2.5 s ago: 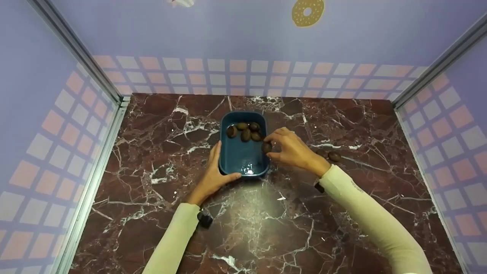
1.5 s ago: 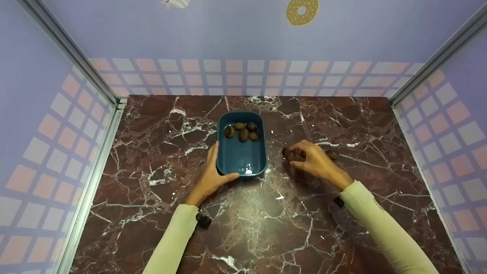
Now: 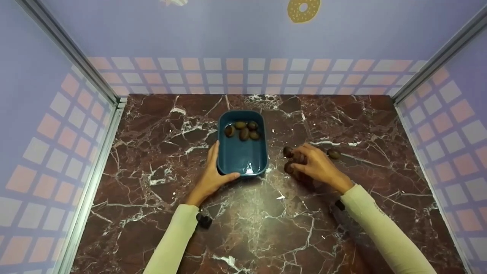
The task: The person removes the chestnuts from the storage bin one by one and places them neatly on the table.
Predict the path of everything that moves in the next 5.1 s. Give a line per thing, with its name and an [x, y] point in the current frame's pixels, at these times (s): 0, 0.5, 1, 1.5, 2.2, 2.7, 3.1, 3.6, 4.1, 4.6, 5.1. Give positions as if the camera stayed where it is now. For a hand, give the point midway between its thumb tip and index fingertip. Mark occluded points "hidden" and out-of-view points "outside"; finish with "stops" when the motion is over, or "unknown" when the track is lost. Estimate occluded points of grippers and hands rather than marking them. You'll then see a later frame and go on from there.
brown chestnut: [244, 134] [244, 134] [244, 134] [244, 134] [244, 134] [243, 135] [243, 139] [250, 139] [266, 142] [282, 142] [294, 149]
right hand: [289, 157] [282, 146] [270, 138] [257, 133] [242, 132] [241, 133] [240, 136] [246, 136] [263, 140] [279, 140] [291, 147]

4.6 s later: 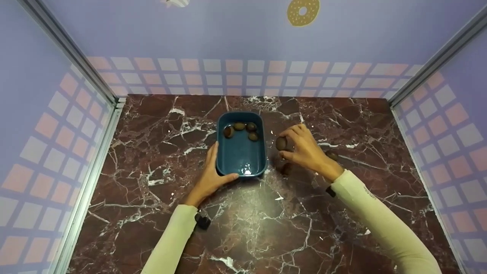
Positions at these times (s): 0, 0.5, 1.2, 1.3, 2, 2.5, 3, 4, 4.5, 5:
brown chestnut: [281, 143] [292, 150] [299, 163] [300, 164] [304, 167] stops
right hand: [278, 141] [290, 148] [296, 160] [297, 162] [300, 164] [301, 161] [293, 151] [266, 142] [255, 139] [246, 136]

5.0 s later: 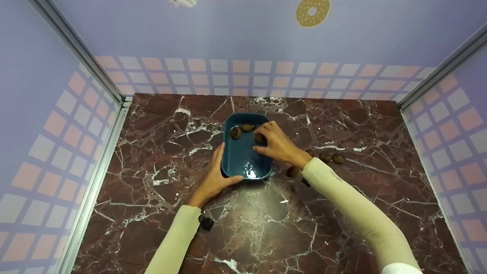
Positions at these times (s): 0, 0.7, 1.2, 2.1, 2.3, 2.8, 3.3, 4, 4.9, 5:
brown chestnut: [236, 132] [236, 132] [236, 133] [241, 145] [248, 149] [269, 150] [291, 147] [307, 160] [322, 167] [323, 168]
right hand: [251, 138] [241, 132] [234, 132] [237, 143] [244, 146] [266, 148] [288, 146] [304, 158] [319, 164] [320, 164]

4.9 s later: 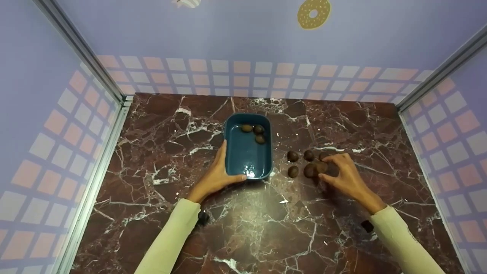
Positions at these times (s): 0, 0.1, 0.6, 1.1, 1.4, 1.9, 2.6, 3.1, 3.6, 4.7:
right hand: [318, 165] [320, 165] [324, 168] [324, 169] [324, 169] [325, 166] [312, 157] [293, 148] [276, 141] [255, 140]

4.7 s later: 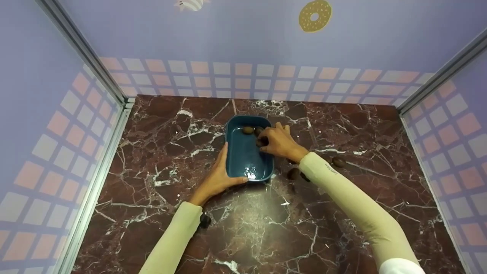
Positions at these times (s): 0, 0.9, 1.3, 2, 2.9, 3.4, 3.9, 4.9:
brown chestnut: [260, 142] [262, 145] [273, 147] [299, 150] [320, 161] [331, 168] [337, 172] [340, 175]
right hand: [256, 142] [260, 139] [271, 144] [297, 149] [320, 159] [330, 165] [335, 169] [338, 171]

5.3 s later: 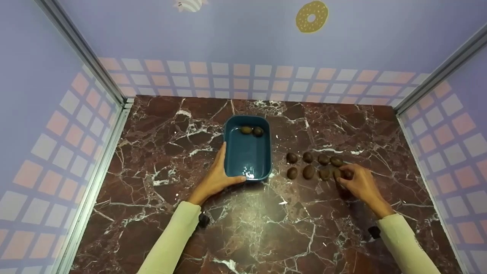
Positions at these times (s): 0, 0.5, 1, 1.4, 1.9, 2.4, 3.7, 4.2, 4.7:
olive-brown chestnut: [247, 130] [247, 130] [247, 130] [247, 130] [247, 130] [247, 130] [246, 130] [236, 137] [233, 139]
right hand: [336, 170] [335, 165] [316, 154] [302, 145] [286, 135] [271, 130] [243, 128] [237, 136] [231, 138]

